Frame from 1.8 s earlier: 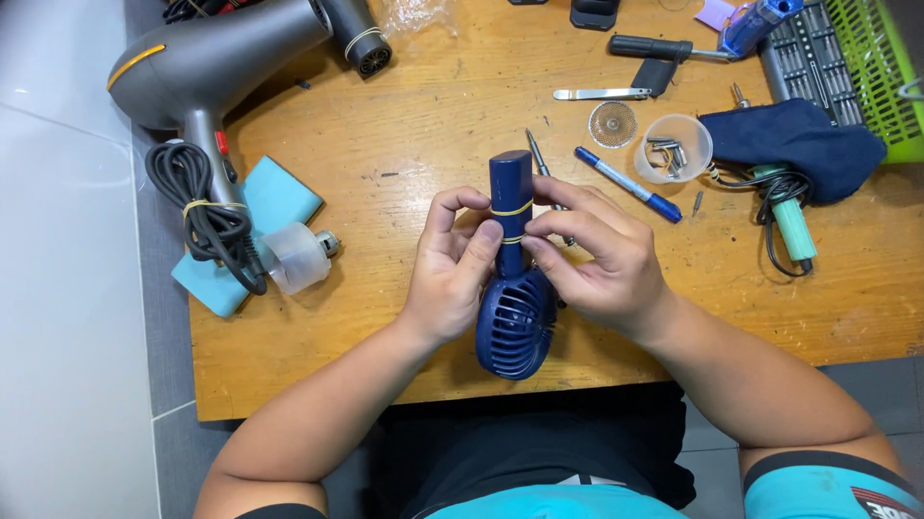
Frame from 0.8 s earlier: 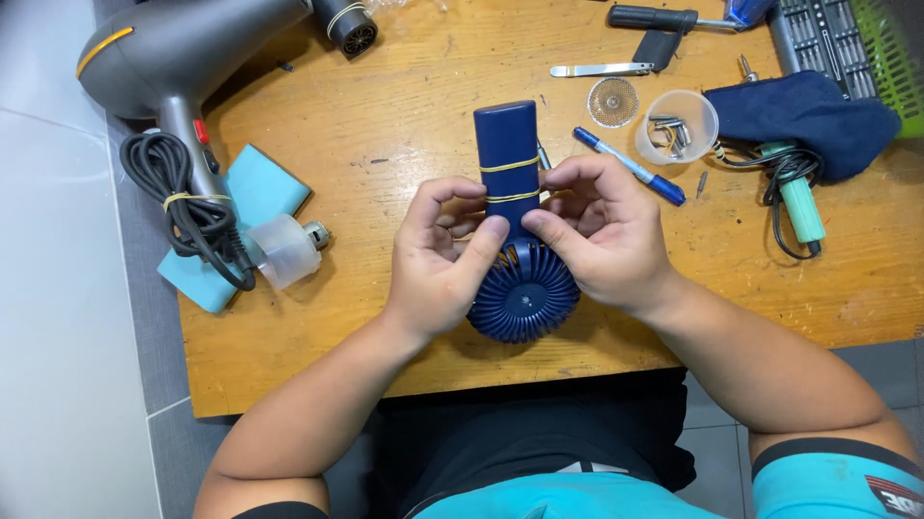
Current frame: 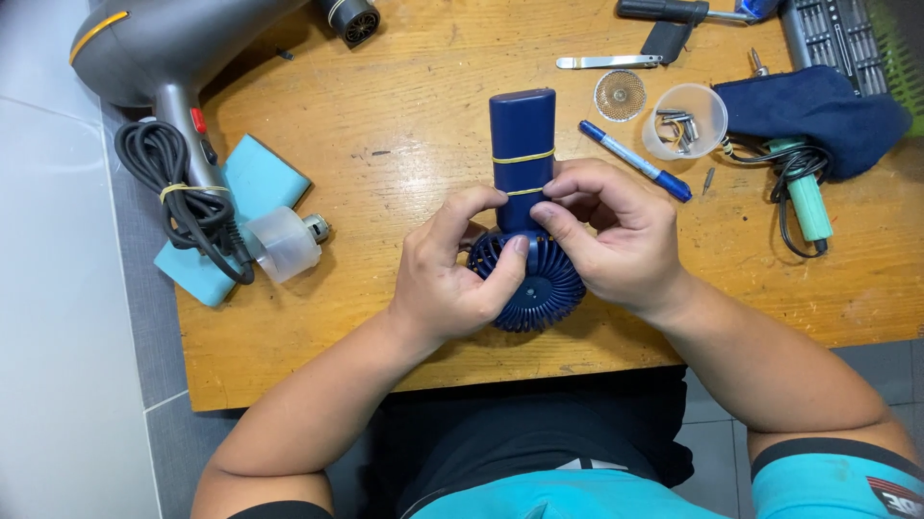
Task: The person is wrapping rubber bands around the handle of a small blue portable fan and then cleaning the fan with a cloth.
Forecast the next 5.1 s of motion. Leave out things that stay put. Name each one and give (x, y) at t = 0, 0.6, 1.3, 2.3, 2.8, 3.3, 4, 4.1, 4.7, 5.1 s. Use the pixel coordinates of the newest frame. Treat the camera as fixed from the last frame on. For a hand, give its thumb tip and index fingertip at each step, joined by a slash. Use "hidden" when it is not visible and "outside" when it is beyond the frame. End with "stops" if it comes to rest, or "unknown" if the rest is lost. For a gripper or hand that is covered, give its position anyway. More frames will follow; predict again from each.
small blue portable fan: (525, 228) (527, 227) (508, 247) (478, 271) (490, 275) (489, 280) (486, 281) (486, 280) (483, 272) (480, 270)
yellow rubber band: hidden hidden hidden hidden hidden (551, 178) (555, 181) (558, 177) (563, 197) (559, 197)
left hand: (515, 240)/(502, 200) (515, 240)/(501, 203) (475, 207)/(512, 168) (473, 209)/(507, 168) (472, 213)/(523, 176) (462, 197)/(533, 182) (459, 216)/(527, 182) (459, 217)/(527, 183) (460, 209)/(516, 170) (457, 212)/(512, 174)
right hand: (538, 203)/(549, 183) (540, 207)/(555, 184) (544, 220)/(526, 208) (669, 125)/(685, 126) (706, 77)/(709, 87) (555, 182)/(562, 175) (563, 175)/(567, 179) (563, 172)/(568, 165) (558, 202)/(557, 178) (557, 208)/(545, 182)

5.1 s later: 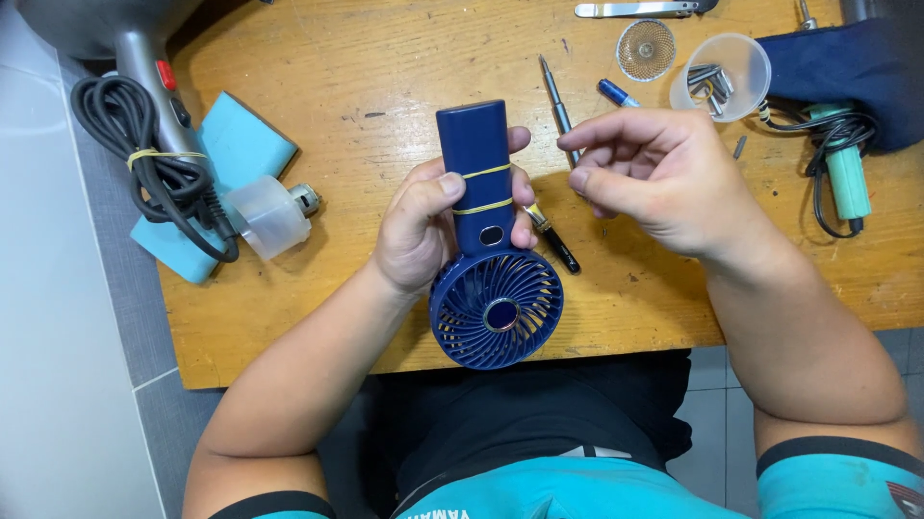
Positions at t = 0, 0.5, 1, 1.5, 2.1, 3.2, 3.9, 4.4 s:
small blue portable fan: (487, 248) (492, 242) (504, 262) (497, 302) (498, 259) (499, 251) (479, 271) (489, 305)
yellow rubber band: (576, 166) (555, 195) (582, 142) (605, 199) (560, 230) (544, 232) (563, 193) (575, 258)
left hand: (461, 183)/(524, 139) (474, 181)/(528, 138) (496, 208)/(550, 165) (517, 250)/(558, 239) (520, 283)/(511, 230) (519, 280)/(526, 211) (494, 223)/(497, 161) (493, 293)/(494, 217)
right hand: (573, 178)/(561, 148) (572, 205)/(557, 185) (617, 150)/(585, 136) (598, 237)/(601, 120) (555, 254)/(553, 166) (545, 275)/(529, 182) (669, 248)/(703, 275) (642, 181)/(696, 207)

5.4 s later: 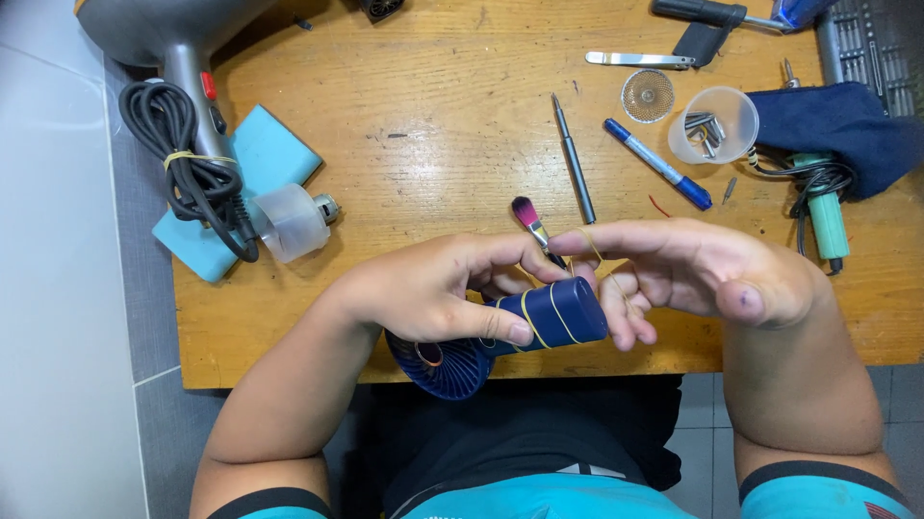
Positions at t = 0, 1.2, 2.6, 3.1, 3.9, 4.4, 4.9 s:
small blue portable fan: (508, 324) (501, 280) (496, 297) (509, 315) (523, 280) (543, 284) (485, 218)
yellow rubber band: (563, 303) (556, 269) (565, 237) (587, 273) (598, 289) (599, 274) (582, 268)
left hand: (525, 338)/(560, 287) (528, 306)/(520, 256) (528, 275)/(551, 199) (529, 290)/(561, 204) (533, 305)/(558, 222) (522, 294)/(549, 251) (525, 256)/(556, 240)
right hand: (733, 296)/(554, 244) (617, 361)/(530, 246) (592, 366)/(603, 298) (731, 463)/(684, 367) (863, 229)/(737, 303) outside/(659, 211) outside/(600, 222)

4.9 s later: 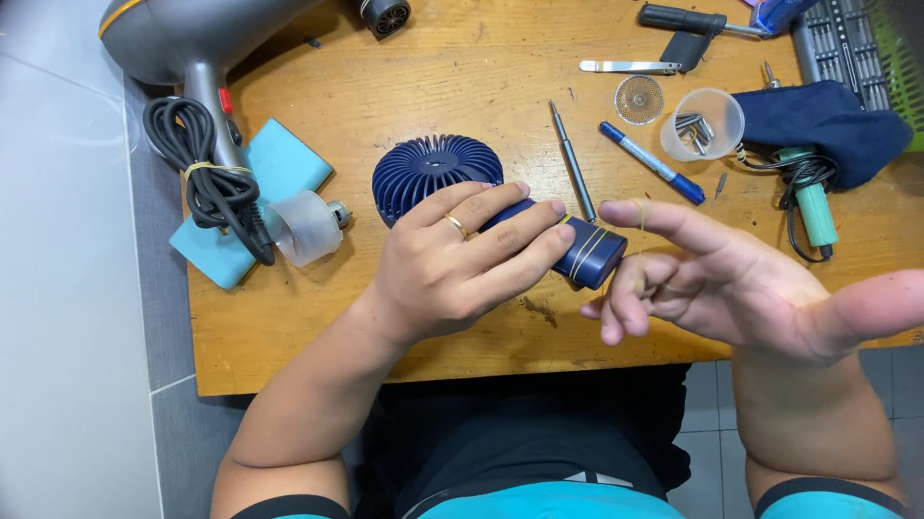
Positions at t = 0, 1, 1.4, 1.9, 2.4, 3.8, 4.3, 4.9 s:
small blue portable fan: (498, 213) (471, 207) (496, 199) (506, 202) (516, 218) (532, 242) (540, 277) (547, 261)
yellow rubber band: (592, 254) (569, 210) (542, 197) (538, 196) (548, 225) (561, 239) (563, 207) (554, 193)
left hand: (537, 246)/(565, 232) (518, 222)/(537, 191) (507, 206)/(514, 173) (519, 209)/(517, 172) (530, 228)/(523, 187) (553, 257)/(545, 204) (548, 251)/(547, 195) (553, 240)/(520, 189)
right hand: (905, 284)/(605, 213) (563, 356)/(594, 241) (556, 326)/(567, 303) (569, 331)/(587, 314) (635, 315)/(656, 293) (609, 260)/(641, 272) (626, 210)/(663, 204) (580, 217)/(597, 183)

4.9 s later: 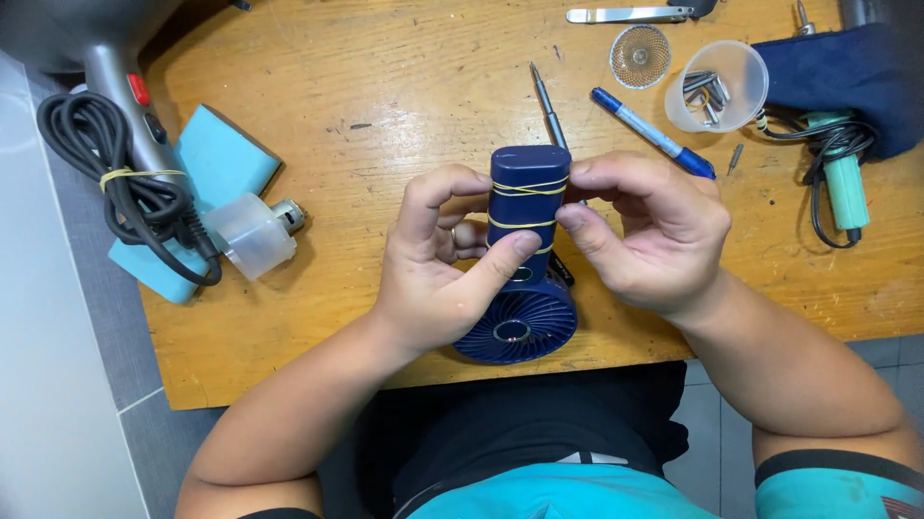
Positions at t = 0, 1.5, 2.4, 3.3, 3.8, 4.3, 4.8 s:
small blue portable fan: (521, 271) (526, 288) (499, 295) (513, 296) (513, 294) (507, 296) (501, 301)
yellow rubber band: (528, 189) (543, 205) (518, 208) (518, 196) (519, 206) (512, 209) (511, 215)
left hand: (529, 245)/(485, 189) (535, 246)/(519, 207) (524, 248)/(513, 171) (485, 206)/(546, 189) (489, 210)/(547, 201) (504, 210)/(541, 217) (487, 204)/(549, 222)
right hand: (560, 215)/(580, 175) (561, 210)/(556, 173) (545, 220)/(564, 168) (547, 207)/(557, 190) (540, 211)/(548, 198) (534, 214)/(535, 209) (536, 210)/(525, 197)

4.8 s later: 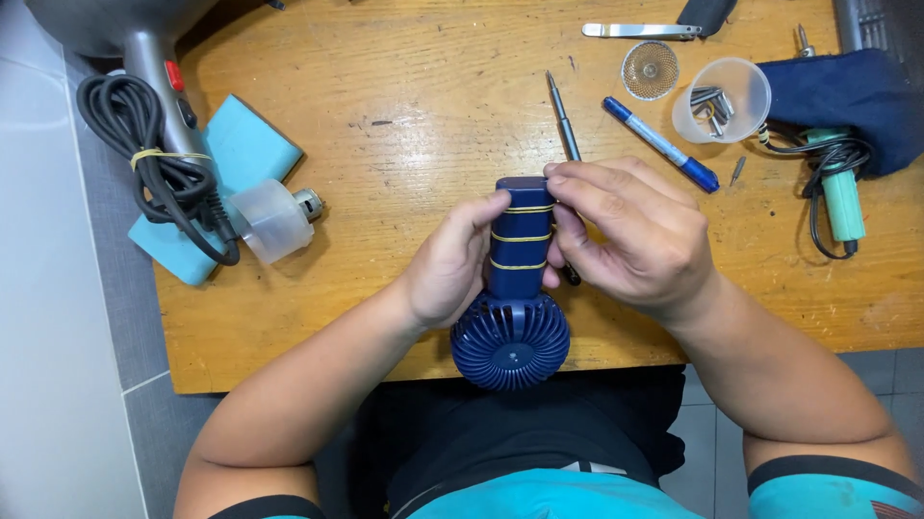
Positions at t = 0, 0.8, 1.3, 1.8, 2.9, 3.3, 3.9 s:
small blue portable fan: (514, 291) (527, 287) (524, 286) (527, 292) (521, 288) (517, 265) (531, 153)
yellow rubber band: (527, 209) (532, 200) (529, 205) (529, 215) (529, 195) (497, 163) (419, 206)
left hand: (503, 200)/(561, 220) (503, 191)/(555, 179) (505, 208)/(550, 193) (520, 215)/(559, 198) (495, 192)/(540, 170) (464, 172)/(503, 134) (325, 138)/(400, 170)
right hand: (553, 202)/(544, 189) (548, 215)/(565, 196) (550, 210)/(556, 197) (533, 231)/(544, 212) (554, 208)/(566, 194) (554, 210)/(562, 150) (588, 167)/(631, 137)

